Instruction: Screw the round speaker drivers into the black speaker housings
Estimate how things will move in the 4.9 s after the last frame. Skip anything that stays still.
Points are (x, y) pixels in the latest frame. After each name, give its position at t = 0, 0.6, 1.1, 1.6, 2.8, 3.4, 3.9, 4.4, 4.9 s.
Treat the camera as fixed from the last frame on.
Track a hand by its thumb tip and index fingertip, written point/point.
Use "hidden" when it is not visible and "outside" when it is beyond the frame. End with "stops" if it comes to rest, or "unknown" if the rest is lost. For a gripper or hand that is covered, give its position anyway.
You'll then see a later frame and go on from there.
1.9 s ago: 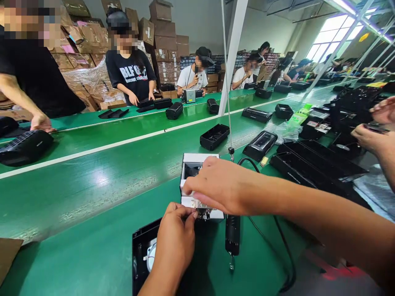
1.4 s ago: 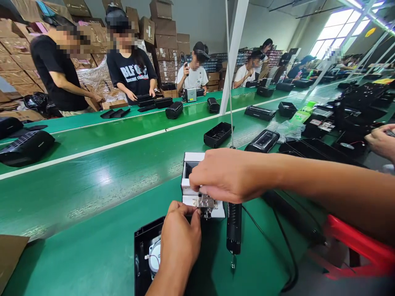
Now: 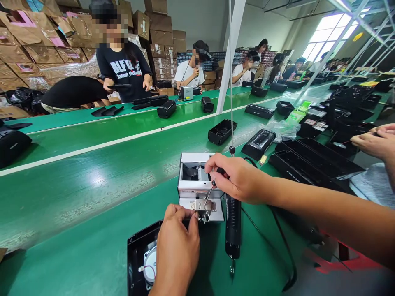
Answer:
small hand screwdriver: (214, 183) (214, 189) (215, 194) hidden hidden hidden hidden hidden (243, 198)
right hand: (213, 177)/(207, 175) (211, 208)/(196, 219) (213, 191)/(199, 190) (217, 198)/(216, 204) (215, 217)/(209, 222) (214, 217)/(210, 224) (215, 217)/(210, 224) (214, 217)/(210, 225) (248, 193)/(233, 181)

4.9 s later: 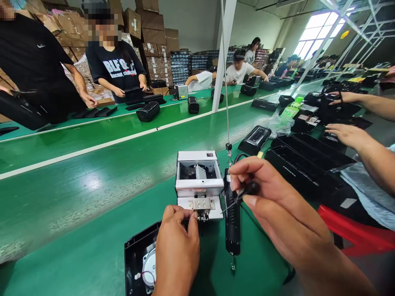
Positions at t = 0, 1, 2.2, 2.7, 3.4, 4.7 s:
small hand screwdriver: (242, 195) (206, 194) hidden (205, 199) (210, 181) (201, 191)
left hand: (195, 212)/(197, 219) (193, 212)/(197, 220) (193, 213)/(198, 220) (193, 213)/(197, 219) (191, 213)/(197, 220) (189, 218)/(197, 220)
right hand: (247, 189)/(231, 178) (219, 184)/(203, 187) (206, 194)/(186, 181) (206, 188)/(193, 175) (211, 174)/(201, 164) (201, 197)/(186, 187)

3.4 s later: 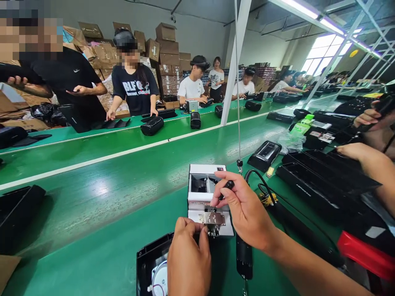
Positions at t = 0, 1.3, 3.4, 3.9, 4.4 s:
black electric screwdriver: (244, 253) (244, 253) hidden (248, 223) (281, 283)
small hand screwdriver: (223, 195) (216, 204) hidden hidden hidden
black speaker housing: (150, 270) (150, 270) (150, 270) (150, 270) outside
black speaker housing: (17, 212) (17, 212) (37, 216) outside outside
left hand: (202, 227)/(208, 234) (200, 231)/(207, 235) (70, 227)/(59, 225) outside outside
right hand: (224, 189)/(215, 178) (215, 210)/(201, 200) unknown

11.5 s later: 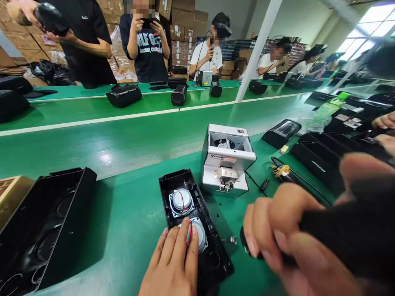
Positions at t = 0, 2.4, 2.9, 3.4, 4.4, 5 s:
black electric screwdriver: (333, 238) hidden outside (253, 161) (276, 202) (250, 227)
black speaker housing: hidden (190, 231) (176, 242) (165, 251) (168, 259) (173, 251)
round silver speaker driver: hidden (194, 240) (182, 239) (174, 239) (178, 242) (178, 237)

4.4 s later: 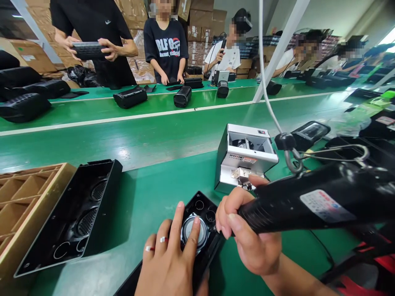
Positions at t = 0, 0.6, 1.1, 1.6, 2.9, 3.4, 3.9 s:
black electric screwdriver: (309, 201) (274, 225) outside (288, 151) outside (371, 227) outside
black speaker housing: (185, 247) (189, 241) (194, 243) (200, 246) (204, 262) (200, 244) (197, 229)
round silver speaker driver: (194, 233) (193, 229) (197, 231) (201, 234) (204, 234) (199, 224) (195, 215)
right hand: (231, 217)/(250, 179) (207, 236)/(217, 222) (291, 153)/(321, 139) (252, 164)/(266, 146) (236, 287)/(260, 280) unknown

